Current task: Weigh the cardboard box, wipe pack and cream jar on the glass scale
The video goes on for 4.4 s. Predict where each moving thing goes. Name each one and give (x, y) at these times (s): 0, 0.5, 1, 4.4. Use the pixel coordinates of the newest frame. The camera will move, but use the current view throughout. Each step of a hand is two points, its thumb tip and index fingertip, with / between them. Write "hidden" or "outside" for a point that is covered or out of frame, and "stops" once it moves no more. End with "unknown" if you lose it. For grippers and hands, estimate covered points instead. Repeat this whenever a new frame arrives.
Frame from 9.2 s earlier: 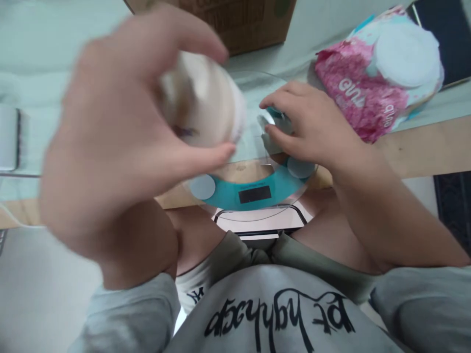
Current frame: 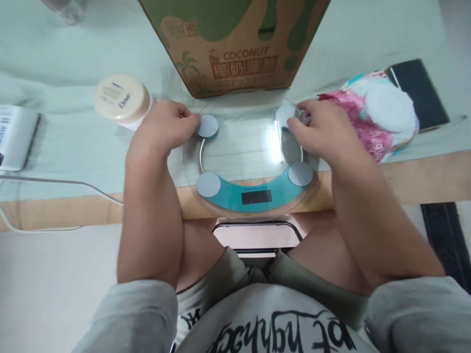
pink wet wipe pack: (375, 113) (363, 115) (276, 99) hidden
left hand: (191, 118)/(191, 126) (181, 91)/(182, 97) (158, 51)/(159, 70) unknown
right hand: (294, 117)/(295, 108) (345, 128)/(383, 78) (267, 136)/(270, 78) unknown

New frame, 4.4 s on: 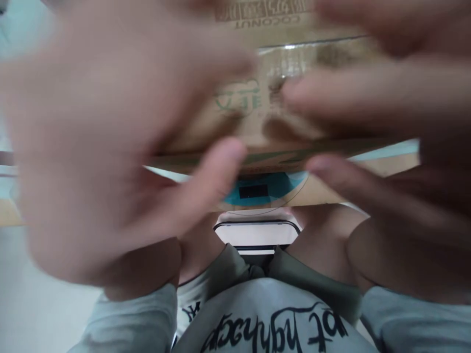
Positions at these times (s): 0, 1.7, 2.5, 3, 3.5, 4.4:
Dove cream jar: (121, 101) (121, 101) (121, 101) (136, 89) (263, 128) (259, 130)

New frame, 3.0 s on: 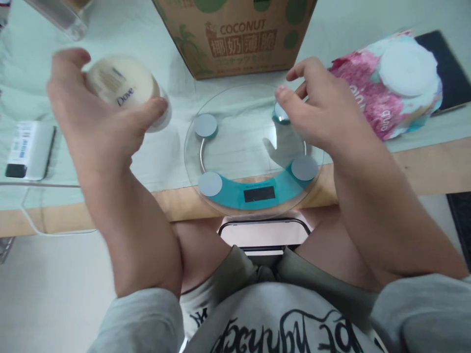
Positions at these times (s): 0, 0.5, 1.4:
Dove cream jar: (129, 92) (269, 126) (263, 127)
left hand: (150, 102)/(95, 53) (303, 163)/(269, 72) (237, 122)/(236, 96)
right hand: (272, 92)/(281, 85) (295, 78)/(282, 89) (274, 121)/(269, 103)

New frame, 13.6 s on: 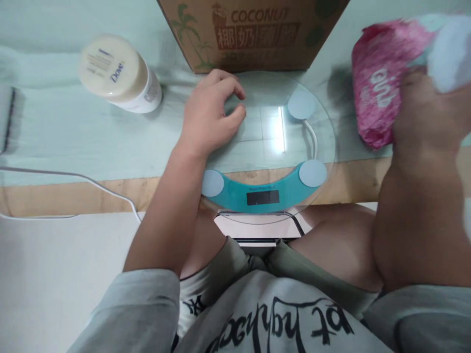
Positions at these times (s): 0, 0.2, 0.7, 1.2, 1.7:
left hand: (242, 111)/(243, 101) (244, 80)/(237, 88) (215, 53)/(229, 63) (273, 116)/(271, 117) (273, 90)/(251, 105)

